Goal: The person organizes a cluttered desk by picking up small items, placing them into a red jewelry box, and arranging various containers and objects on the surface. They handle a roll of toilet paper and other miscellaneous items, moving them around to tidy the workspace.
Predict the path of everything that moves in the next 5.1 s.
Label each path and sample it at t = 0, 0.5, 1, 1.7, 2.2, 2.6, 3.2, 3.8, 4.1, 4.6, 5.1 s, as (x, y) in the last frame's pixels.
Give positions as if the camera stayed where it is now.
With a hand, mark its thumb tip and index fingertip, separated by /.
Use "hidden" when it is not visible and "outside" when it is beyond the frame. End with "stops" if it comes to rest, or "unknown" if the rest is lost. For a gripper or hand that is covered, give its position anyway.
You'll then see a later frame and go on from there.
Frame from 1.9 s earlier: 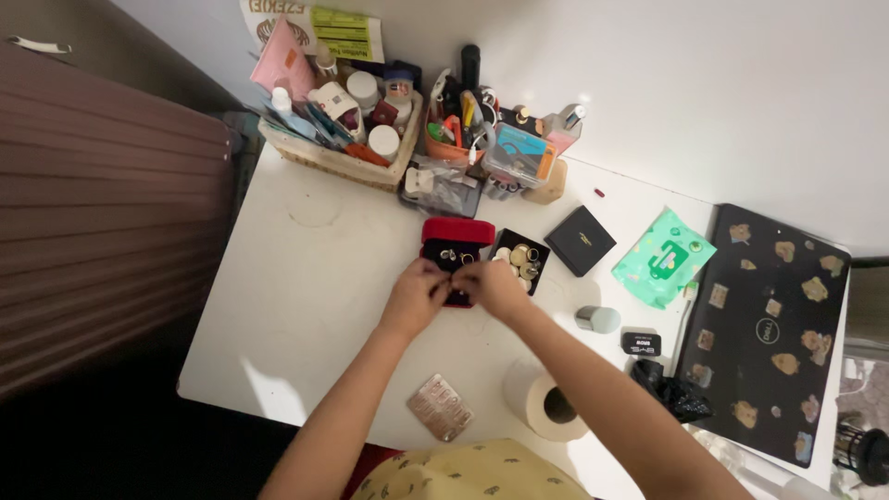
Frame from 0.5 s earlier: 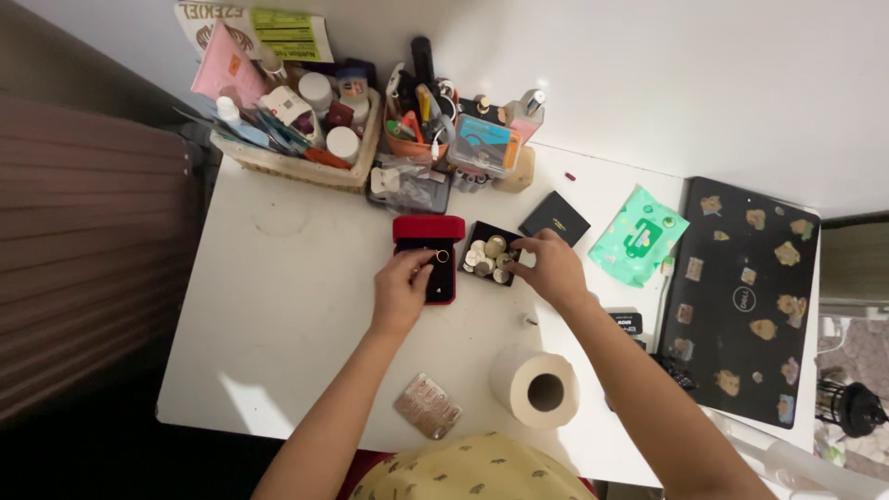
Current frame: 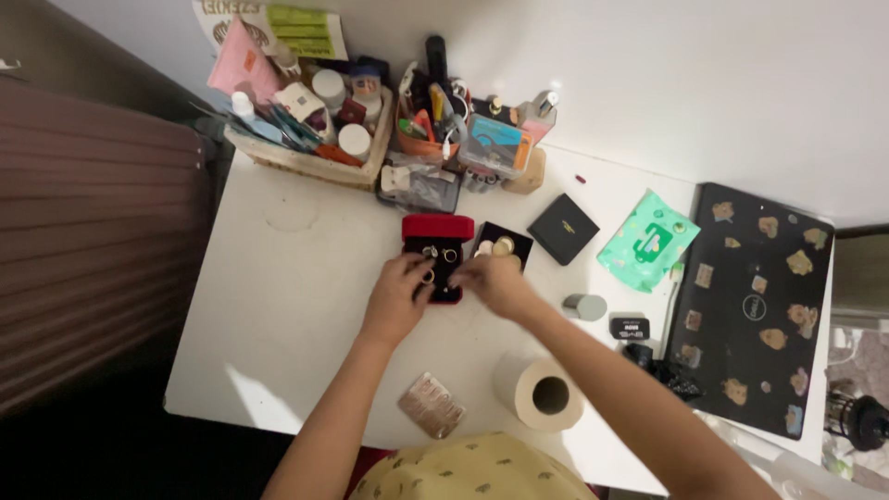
red jewelry box: (436, 257) (436, 257) (436, 257) (436, 257) (427, 272) (426, 269) (424, 269) (425, 281) (423, 272) (481, 229) (511, 213)
black square box lid: (564, 229) (564, 229) (552, 220) (481, 259) (493, 254) (506, 245) (488, 243) (483, 245) (452, 274) (506, 248) (505, 246)
gold ring: (428, 276) (426, 275) (422, 285) (419, 288) (417, 291) (417, 291) hidden hidden hidden hidden hidden
left hand: (428, 288)/(429, 265) (429, 284)/(423, 262) (427, 300)/(427, 267) (450, 286)/(450, 282) (412, 251)/(423, 221) (413, 264)/(425, 248) (418, 310)/(400, 242) (421, 307)/(405, 247) (442, 306)/(417, 231) (487, 275)/(498, 218) (464, 212)/(435, 177)
right hand: (458, 282)/(459, 278) (536, 240)/(537, 226) (545, 256)/(572, 193) (485, 298)/(492, 227) (496, 295)/(502, 217) (442, 278)/(441, 248) (476, 283)/(483, 221) (489, 284)/(492, 210) (465, 311)/(456, 239) (502, 291)/(512, 209) (491, 200)/(514, 131)

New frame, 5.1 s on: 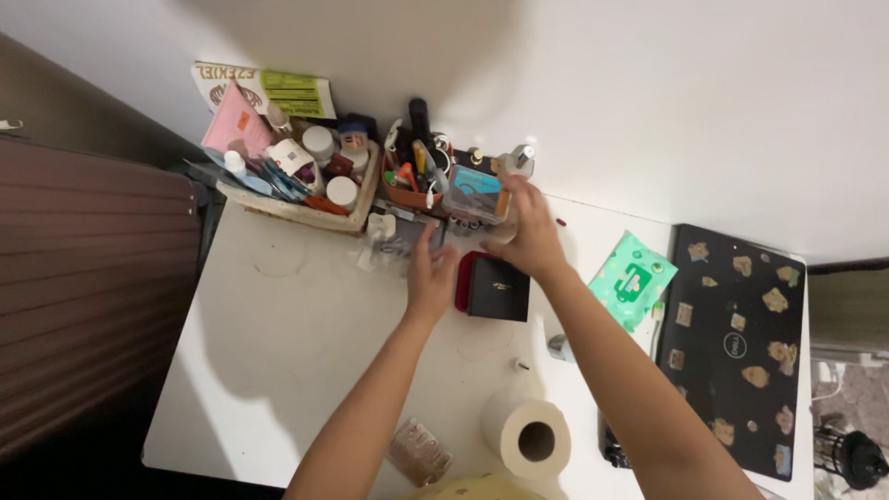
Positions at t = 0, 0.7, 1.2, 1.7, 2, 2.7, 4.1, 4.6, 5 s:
red jewelry box: (464, 282) (464, 282) (464, 282) (464, 282) (467, 268) (473, 236) (483, 251) (479, 247) (471, 244)
black square box lid: (499, 287) (499, 287) (499, 287) (485, 282) (476, 243) (483, 205) (480, 232) stops
clear plastic box with blue contents and orange latch: (476, 194) (573, 233) (610, 241) stops
beige container: (512, 220) (512, 220) (515, 203) (579, 205) stops
round pink-topped container: hidden (468, 195) (474, 199) (478, 196) (442, 172) (425, 186) (500, 205) stops
dark gray rectangular case: (408, 233) (408, 233) (408, 233) (408, 233) hidden hidden (438, 246) (434, 261) (429, 255)
left hand: (460, 252)/(432, 219) (497, 226)/(446, 183) (485, 219)/(455, 175) (488, 223)/(456, 151) (455, 209)/(414, 131) (444, 220)/(401, 146) (425, 259)/(449, 196) (423, 281)/(441, 215) (426, 280)/(436, 255)
right hand: (485, 242)/(506, 178) (575, 272)/(595, 230) (501, 231)/(520, 190) (501, 330)/(487, 243) (483, 282)/(466, 209) (479, 242)/(496, 190) (478, 256)/(541, 198) (473, 249)/(518, 200) (483, 250)/(540, 191)

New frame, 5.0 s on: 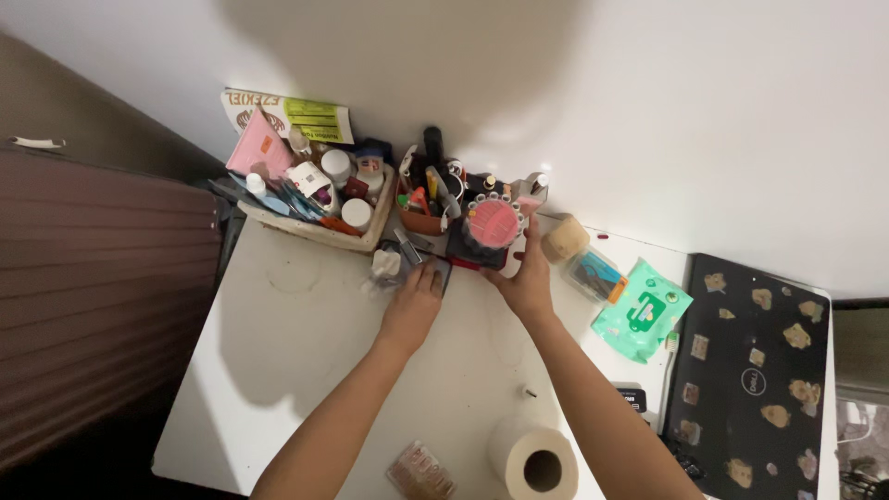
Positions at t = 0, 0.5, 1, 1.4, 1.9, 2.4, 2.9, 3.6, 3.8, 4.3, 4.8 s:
clear plastic box with blue contents and orange latch: (597, 276) (597, 276) (597, 276) (597, 276) (597, 276) (612, 267) (546, 246) (557, 251) stops
beige container: (564, 240) (564, 240) (564, 240) (586, 238) (537, 242) (525, 247) hidden hidden hidden hidden hidden
dark gray rectangular case: (428, 274) (431, 276) (401, 266) hidden hidden hidden (423, 285) (401, 280) (415, 280) (440, 285) (443, 316)
clear plastic bag with coins: (378, 283) (378, 283) (378, 283) (378, 283) (378, 283) (378, 283) (419, 306) (391, 322) (415, 310) (439, 359) (439, 359)
flat metal nail tools: (407, 247) (407, 247) (407, 247) (407, 247) (407, 247) (407, 247) (407, 247) (407, 247) (407, 247) (407, 247) (458, 277)
left hand: (425, 299)/(434, 273) (423, 269)/(425, 269) (460, 271)/(448, 238) (467, 279)/(445, 238) (468, 273)/(442, 244) (475, 272)/(441, 237) (418, 325)/(406, 280) (379, 329)/(369, 305) (395, 302)/(405, 275) (416, 274)/(420, 253) (415, 303)/(436, 281)
right hand: (482, 269)/(538, 211) (480, 278)/(516, 229) (483, 280)/(504, 237) (543, 272)/(591, 219) (520, 270)/(544, 218) (586, 302)/(604, 256) (535, 267)/(555, 223) (416, 282)/(408, 264) (439, 294)/(431, 277) (474, 297)/(465, 282) (448, 284)/(457, 280)

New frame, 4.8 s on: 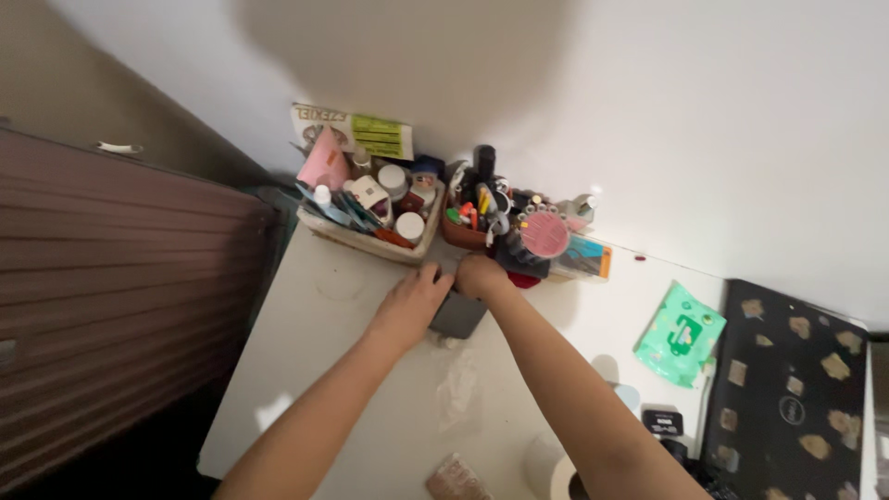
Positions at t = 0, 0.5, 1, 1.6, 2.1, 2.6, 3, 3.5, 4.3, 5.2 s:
dark gray rectangular case: (457, 314) (455, 268) (452, 245) (456, 249) (449, 244) (443, 243) (443, 236) (443, 237) (431, 285) (447, 265)
flat metal nail tools: (478, 275) (508, 295) (511, 291) (505, 304) (507, 301) (501, 252) (462, 138) (432, 155) stops
left hand: (428, 302)/(448, 280) (450, 267)/(473, 261) (450, 238)/(455, 230) (448, 251)/(456, 238) (443, 255)/(443, 253) (436, 254)/(441, 242) (433, 251)/(437, 237) (442, 254)/(435, 231) (438, 333)/(439, 273) (389, 255)/(438, 249)
right hand: (457, 284)/(465, 280) (510, 323)/(521, 316) (508, 318)/(520, 299) (508, 315)/(516, 305) (507, 314)/(515, 298) (513, 247)/(514, 221) (464, 141)/(483, 134) (459, 164)/(472, 161) (464, 154)/(468, 148) (451, 288)/(470, 254)

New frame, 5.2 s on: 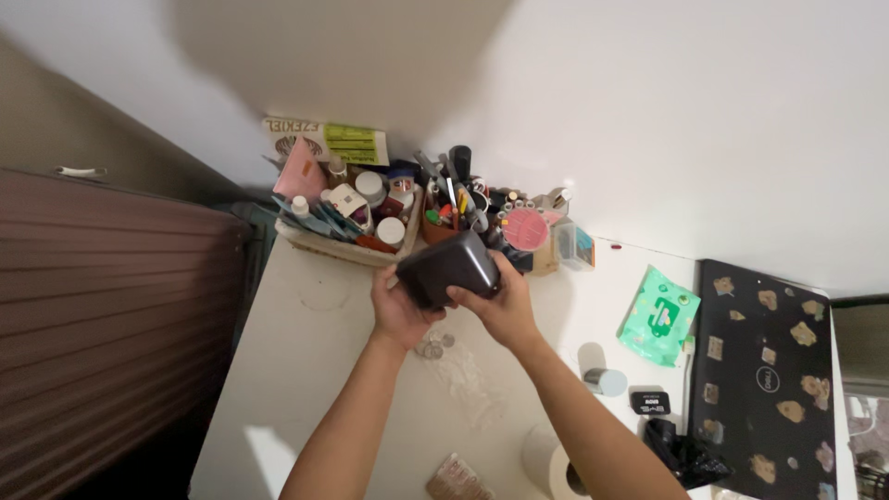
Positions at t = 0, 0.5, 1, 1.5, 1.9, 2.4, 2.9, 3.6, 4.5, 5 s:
clear plastic box with blue contents and orange latch: (574, 246) (574, 246) (574, 246) (574, 246) (574, 246) (574, 246) (574, 246) (579, 257) (556, 245) (463, 298)
dark gray rectangular case: (449, 271) (461, 267) (452, 280) (451, 273) (459, 271) (456, 264) (454, 248) (448, 242) (432, 256) (432, 256)
left hand: (390, 262)/(438, 254) (476, 286)/(443, 246) (410, 263)/(443, 263) (450, 267)/(441, 263) (430, 265)/(448, 274) (429, 255)/(462, 259) (478, 265)/(424, 241) (468, 265)/(442, 273) (488, 268)/(452, 262) (434, 306)/(427, 286)
right hand: (453, 294)/(471, 260) (460, 298)/(472, 256) (458, 305)/(470, 264) (464, 303)/(476, 271) (476, 294)/(486, 259) (473, 291)/(486, 261) (501, 292)/(506, 275) (575, 288)/(591, 246) (553, 273)/(566, 229) (476, 332)/(484, 284)

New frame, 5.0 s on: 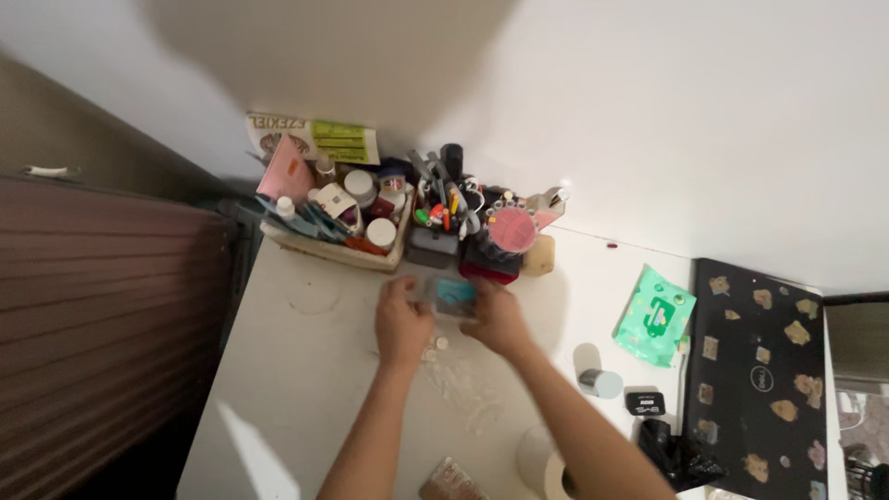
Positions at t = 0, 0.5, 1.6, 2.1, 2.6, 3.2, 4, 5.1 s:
black square box lid: (492, 256) (492, 256) (492, 256) (492, 256) (492, 256) (492, 256) (457, 244) (461, 340)
clear plastic box with blue contents and orange latch: (450, 296) (422, 290) (395, 276) stops
round pink-topped container: (511, 231) (511, 231) (511, 231) (511, 231) (511, 231) (493, 232) (564, 290) (564, 290)
clear plastic bag with coins: (456, 374) (456, 374) (425, 339) (446, 373) (454, 352) (431, 310) (422, 322) (428, 322)
left hand: (420, 304)/(413, 284) (415, 326)/(401, 292) (406, 304)/(419, 284) (424, 317)/(430, 306) (452, 343)/(458, 312) (438, 298)/(436, 298) (427, 311)/(427, 306) (427, 308)/(421, 286)
right hand: (464, 330)/(472, 281) (450, 318)/(465, 304) (452, 315)/(451, 290) (460, 345)/(444, 318) (472, 328)/(467, 319) (478, 248)/(511, 195) (466, 282)/(476, 219) (455, 286)/(461, 231)

